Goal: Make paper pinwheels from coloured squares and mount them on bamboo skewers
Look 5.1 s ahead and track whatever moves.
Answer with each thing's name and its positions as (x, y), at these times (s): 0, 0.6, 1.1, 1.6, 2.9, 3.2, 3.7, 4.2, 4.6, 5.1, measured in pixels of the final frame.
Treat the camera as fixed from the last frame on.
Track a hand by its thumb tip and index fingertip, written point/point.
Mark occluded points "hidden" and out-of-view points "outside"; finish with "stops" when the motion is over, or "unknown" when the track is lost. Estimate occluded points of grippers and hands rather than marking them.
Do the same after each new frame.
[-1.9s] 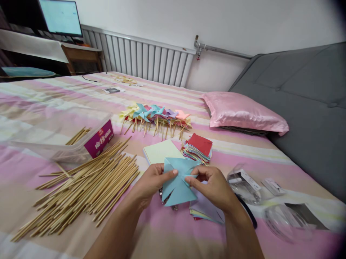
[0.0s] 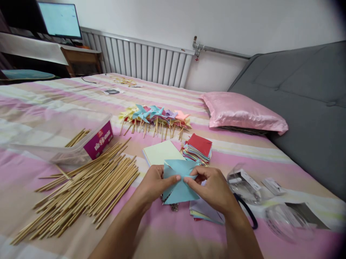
light blue paper pinwheel square: (181, 180) (178, 173) (181, 174) (179, 174) (178, 177) (179, 178) (177, 175) (167, 167) (165, 167) (168, 162)
left hand: (187, 178)/(182, 180) (184, 170)/(182, 171) (185, 173)/(183, 169) (181, 167)/(182, 171) (185, 173)/(183, 173) (184, 172)/(182, 170) (181, 170)/(179, 165) (168, 160)/(164, 157) (167, 161)/(164, 159) (172, 162)/(170, 160)
right hand: (186, 178)/(191, 185) (186, 169)/(193, 148) (187, 168)/(194, 152) (187, 170)/(190, 163) (186, 173)/(185, 173) (186, 173)/(185, 168) (187, 170)/(186, 163) (192, 171)/(190, 162) (173, 184)/(168, 181) (175, 172)/(177, 176)

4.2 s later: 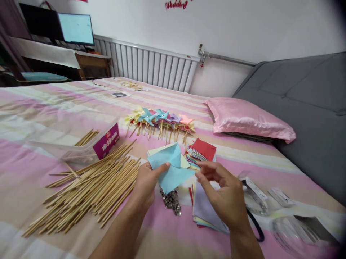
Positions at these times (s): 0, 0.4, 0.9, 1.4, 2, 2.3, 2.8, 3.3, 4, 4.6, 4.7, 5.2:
light blue paper pinwheel square: (172, 170) (171, 169) (174, 164) (177, 164) (181, 165) (180, 164) (183, 165) (189, 179) (189, 184) (183, 178) (177, 172) (172, 167)
left hand: (174, 163)/(170, 160) (173, 163)/(170, 161) (179, 165)/(176, 163) (182, 166)/(181, 167) (183, 167)/(182, 173) (183, 167)/(181, 168) (186, 169)/(183, 169) (187, 169)/(188, 172) (194, 183)/(190, 184) (185, 171)/(182, 174) (179, 167)/(176, 168) (173, 162)/(172, 164)
right hand: (197, 175)/(196, 166) (178, 187)/(173, 184) (181, 175)/(182, 179) (184, 171)/(188, 177) (185, 169)/(190, 178) (184, 171)/(191, 177) (188, 169)/(200, 159) (196, 173)/(197, 159) (191, 179)/(195, 156) (205, 164)/(211, 154) (209, 165)/(215, 156) (175, 184)/(172, 180)

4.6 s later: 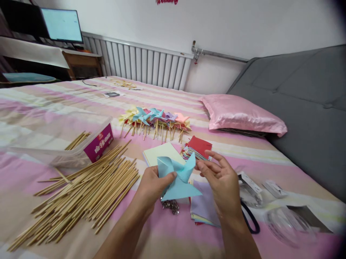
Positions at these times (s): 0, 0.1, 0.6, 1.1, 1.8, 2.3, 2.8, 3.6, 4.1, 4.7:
light blue paper pinwheel square: (178, 178) (172, 172) (166, 167) (171, 164) (176, 164) (177, 165) (175, 164) (185, 172) (182, 185) (179, 179)
left hand: (180, 171)/(177, 174) (174, 167)/(171, 168) (167, 163)/(166, 164) (173, 165)/(171, 166) (179, 168)/(177, 172) (182, 169)/(177, 176) (176, 164)/(176, 163) (179, 168)/(178, 165) (184, 182)/(180, 186) (181, 175)/(178, 178)
right hand: (199, 162)/(206, 152) (204, 163)/(209, 154) (171, 184)/(167, 181) (176, 173)/(177, 178) (180, 169)/(184, 178) (181, 170)/(184, 178) (180, 171)/(194, 163) (187, 169)/(185, 168) (181, 181)/(178, 180) (186, 169)/(184, 166)

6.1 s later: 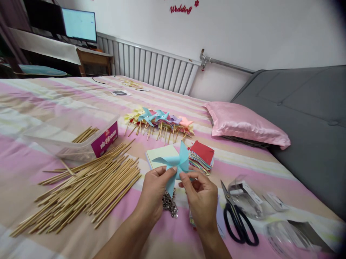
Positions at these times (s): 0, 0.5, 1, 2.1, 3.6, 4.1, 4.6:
light blue paper pinwheel square: (177, 165) (180, 166) (180, 165) (177, 165) (188, 188) stops
left hand: (179, 167)/(176, 172) (183, 170)/(180, 175) (183, 171)/(180, 175) (181, 169)/(176, 176) (190, 180)/(188, 182) (183, 168)/(180, 187) (189, 180)/(188, 184)
right hand: (182, 174)/(182, 179) (183, 172)/(184, 179) (183, 172)/(183, 177) (181, 174)/(181, 180) (192, 177)/(191, 172) stops

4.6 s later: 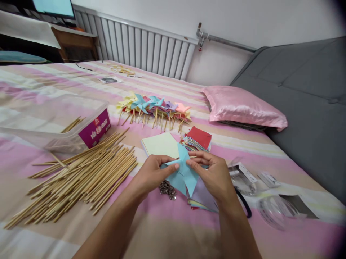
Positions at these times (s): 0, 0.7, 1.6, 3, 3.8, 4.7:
light blue paper pinwheel square: (182, 171) (184, 166) (178, 160) (171, 155) (176, 156) (177, 154)
left hand: (183, 165)/(183, 169) (176, 149)/(179, 158) (180, 154)/(179, 155) (176, 152)/(170, 152) (180, 154)/(176, 158) (179, 152)/(176, 148)
right hand: (187, 160)/(187, 155) (191, 155)/(192, 148) (189, 152)/(193, 146) (176, 160)/(175, 166) (179, 159)/(183, 168) (181, 156)/(196, 144)

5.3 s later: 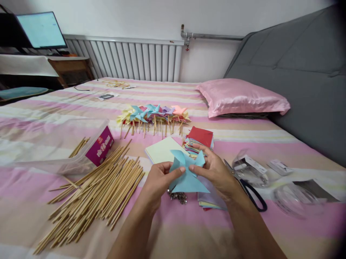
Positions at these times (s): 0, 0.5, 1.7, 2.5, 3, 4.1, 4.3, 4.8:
light blue paper pinwheel square: (187, 173) (176, 164) (179, 159) (178, 158) (187, 158) (166, 159) (167, 158) (172, 158)
left hand: (188, 166)/(187, 169) (178, 161)/(175, 161) (182, 159)/(179, 158) (178, 157)/(176, 154) (181, 158)/(186, 157) (168, 156)/(165, 157) (167, 155)/(163, 158) (174, 158)/(170, 163)
right hand: (189, 164)/(192, 146) (191, 159)/(196, 142) (181, 160)/(186, 168) (183, 161)/(198, 145) (192, 155)/(190, 154) (189, 165)/(188, 155) (175, 178)/(171, 168) (176, 164)/(178, 171)

